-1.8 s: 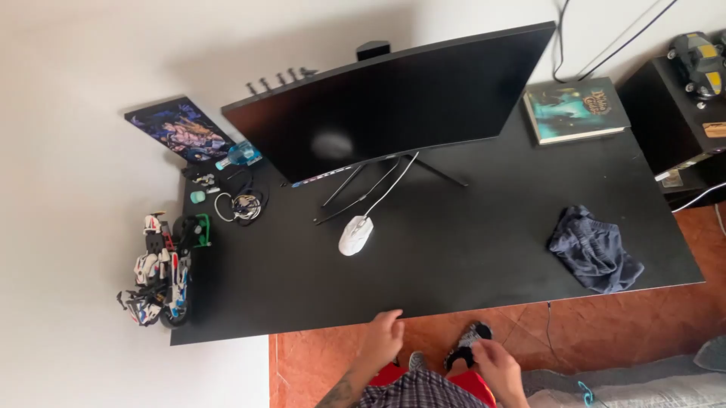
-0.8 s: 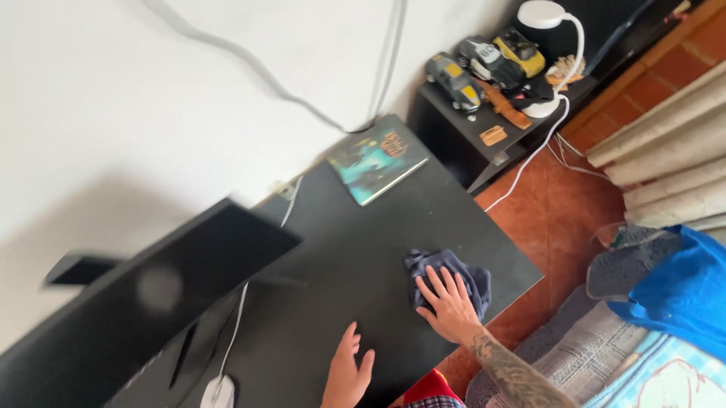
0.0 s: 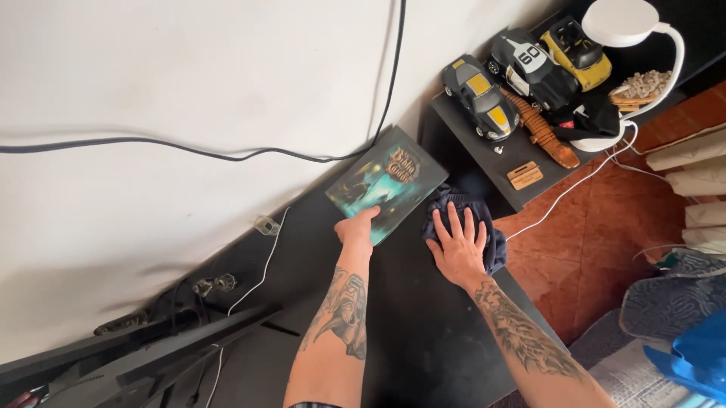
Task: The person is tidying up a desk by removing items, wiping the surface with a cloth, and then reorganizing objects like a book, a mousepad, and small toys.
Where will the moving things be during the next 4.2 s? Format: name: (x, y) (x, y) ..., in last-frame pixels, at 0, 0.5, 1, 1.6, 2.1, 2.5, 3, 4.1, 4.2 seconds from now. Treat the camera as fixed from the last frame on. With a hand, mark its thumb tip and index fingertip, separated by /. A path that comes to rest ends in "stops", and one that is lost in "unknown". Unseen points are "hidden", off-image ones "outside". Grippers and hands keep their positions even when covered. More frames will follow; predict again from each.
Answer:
dark blue cloth: (465, 229) (464, 228) (472, 253) (469, 368) (438, 222) (363, 314) (467, 302) outside outside
teal hardcover book: (386, 185) (399, 179) (377, 258) (371, 363) (352, 405) outside outside (336, 407) (336, 407)
left hand: (380, 208)/(341, 227) (399, 199)/(354, 170) (381, 278)/(328, 259) (370, 394)/(321, 383) outside outside outside outside/(340, 392) outside/(341, 392)
right hand: (429, 240)/(433, 211) (429, 241)/(433, 213) (441, 276)/(439, 246) (448, 406)/(433, 374) (413, 238)/(411, 209) (349, 351)/(329, 332) (445, 324)/(436, 295) outside outside

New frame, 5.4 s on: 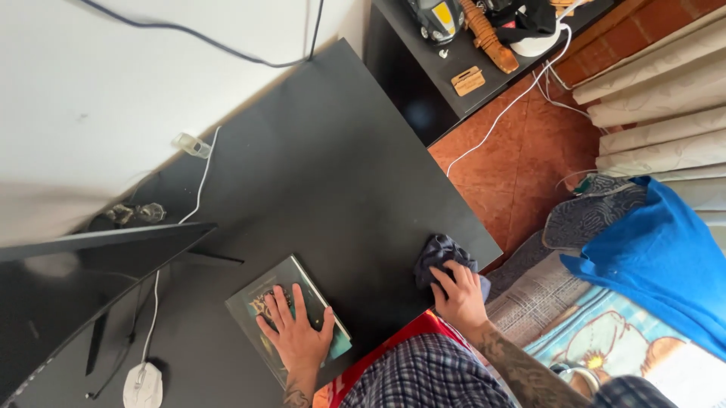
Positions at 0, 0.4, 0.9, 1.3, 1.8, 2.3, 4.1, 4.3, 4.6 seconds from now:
dark blue cloth: (449, 266) (423, 205) (438, 203) (412, 303) (341, 187) (264, 129) (343, 54) (367, 115) (359, 116)
right hand: (436, 284)/(432, 269) (408, 207)/(407, 196) (424, 203)/(424, 187) (416, 328)/(389, 320) (321, 206)/(315, 193) (244, 147)/(238, 135) (331, 68)/(325, 48) (352, 137)/(340, 110) (350, 139)/(329, 118)

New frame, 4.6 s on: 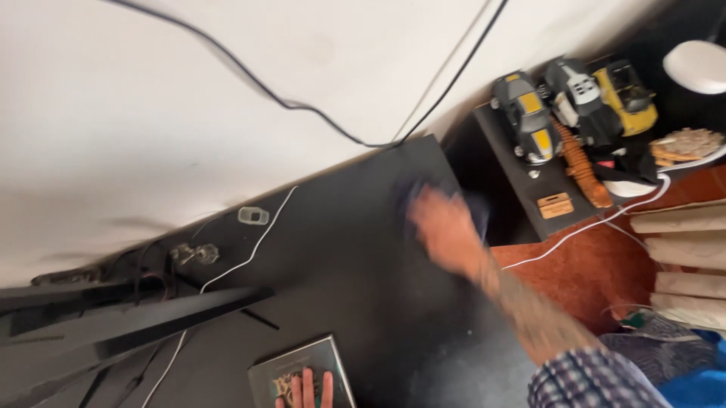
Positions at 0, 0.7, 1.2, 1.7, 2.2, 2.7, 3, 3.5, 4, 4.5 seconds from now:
dark blue cloth: (440, 215) (374, 192) (364, 290) (317, 276) (294, 248) (292, 246) (283, 217) (306, 216) (335, 231) (392, 189)
small clear plastic case: (253, 215) (253, 215) (253, 215) (253, 215) (253, 215) (238, 214) (229, 216) (228, 212) (246, 214) hidden
left hand: (337, 397)/(327, 370) outside/(327, 373) (286, 292)/(260, 275) (248, 253)/(254, 250) (270, 225)/(247, 236) (253, 213)/(238, 231) (236, 216)/(226, 235) (231, 213)/(225, 229) (249, 214)/(240, 224) (250, 225)/(243, 216)
right hand: (425, 235)/(410, 211) (349, 207)/(346, 184) (351, 319)/(333, 304) (306, 302)/(287, 295) (268, 296)/(255, 268) (262, 281)/(257, 265) (257, 240)/(245, 220) (280, 227)/(274, 212) (326, 251)/(313, 251) (378, 208)/(364, 196)

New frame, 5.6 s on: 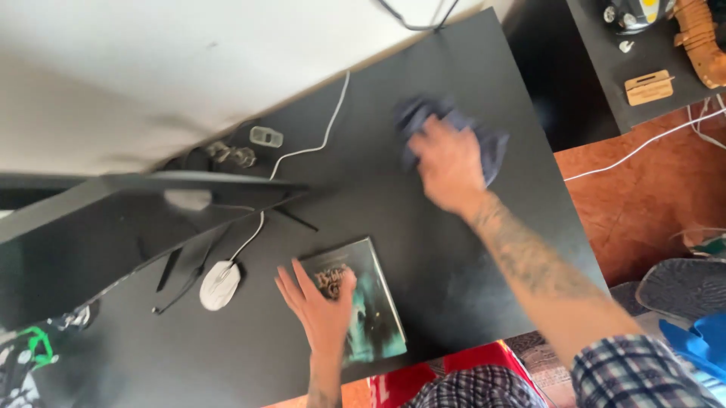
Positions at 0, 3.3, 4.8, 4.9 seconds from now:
dark blue cloth: (451, 141) (493, 315) (535, 271) (533, 268)
teal hardcover book: (354, 304) (357, 359) (464, 48) (465, 50)
left hand: (350, 277)/(294, 263) (331, 354)/(337, 341) (465, 97)/(476, 116) (486, 126)/(491, 135)
right hand: (428, 162)/(417, 146) (470, 339)/(455, 305) (509, 300)/(504, 271) (510, 289)/(505, 260)

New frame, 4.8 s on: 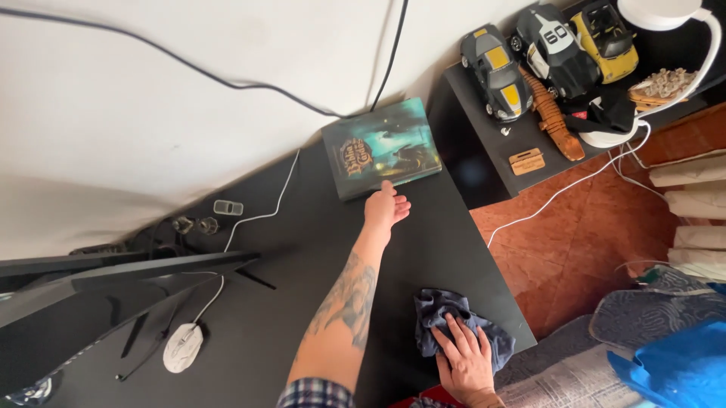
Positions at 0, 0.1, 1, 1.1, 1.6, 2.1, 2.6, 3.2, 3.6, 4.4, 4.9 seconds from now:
dark blue cloth: (459, 326) (458, 325) (449, 352) (473, 329) (407, 334) (474, 252) (372, 367) (292, 384) outside outside outside
teal hardcover book: (381, 148) (381, 150) (382, 153) (379, 158) (380, 165) stops
white wired mouse: (183, 347) (183, 347) (183, 347) (183, 347) (183, 347) (183, 347) (183, 347) (216, 347) (286, 371) (305, 365) (305, 365)
left hand: (388, 183)/(401, 196) (403, 209)/(410, 213) (375, 203)/(379, 177) (368, 213)/(377, 184) (370, 227)/(376, 194) outside/(367, 399) outside (195, 391)/(178, 376) outside outside outside
right hand: (441, 354)/(433, 328) (439, 345)/(432, 319) (438, 384)/(419, 360) (456, 354)/(441, 332) (395, 355)/(377, 335) (442, 278)/(445, 253) outside outside outside outside outside

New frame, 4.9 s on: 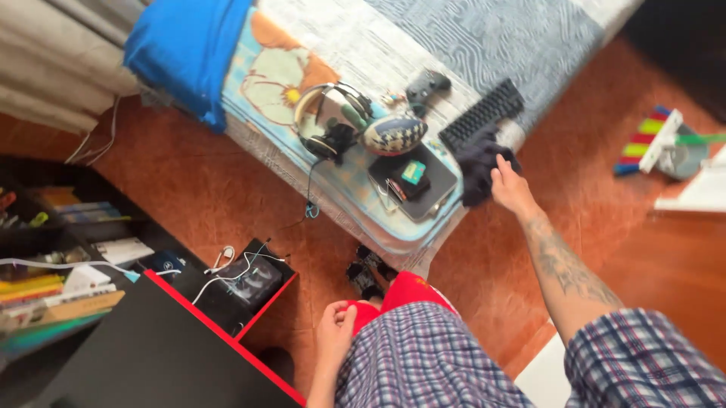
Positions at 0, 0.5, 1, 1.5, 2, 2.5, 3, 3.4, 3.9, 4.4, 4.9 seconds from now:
dark blue cloth: (483, 165) (457, 163) (457, 163) (457, 163) (457, 163) (457, 163) (457, 163) (457, 163) (457, 163) hidden hidden
stars-and-stripes football: (394, 135) (394, 135) (394, 135) (394, 135) (393, 134) (427, 128) (446, 197) (378, 337) outside outside outside
left hand: (352, 308)/(349, 306) (353, 316)/(354, 317) (361, 282)/(364, 283) (420, 221)/(406, 224) (422, 208)/(420, 216) (422, 196)/(419, 205) (402, 231)/(385, 226) outside/(336, 386) outside outside outside
right hand: (497, 173)/(498, 158) (479, 343)/(477, 348) (471, 304)/(470, 303) (456, 172)/(457, 172) (399, 151)/(397, 111) (424, 140)/(441, 113) (452, 166)/(455, 203) (380, 325)/(385, 328) outside outside outside

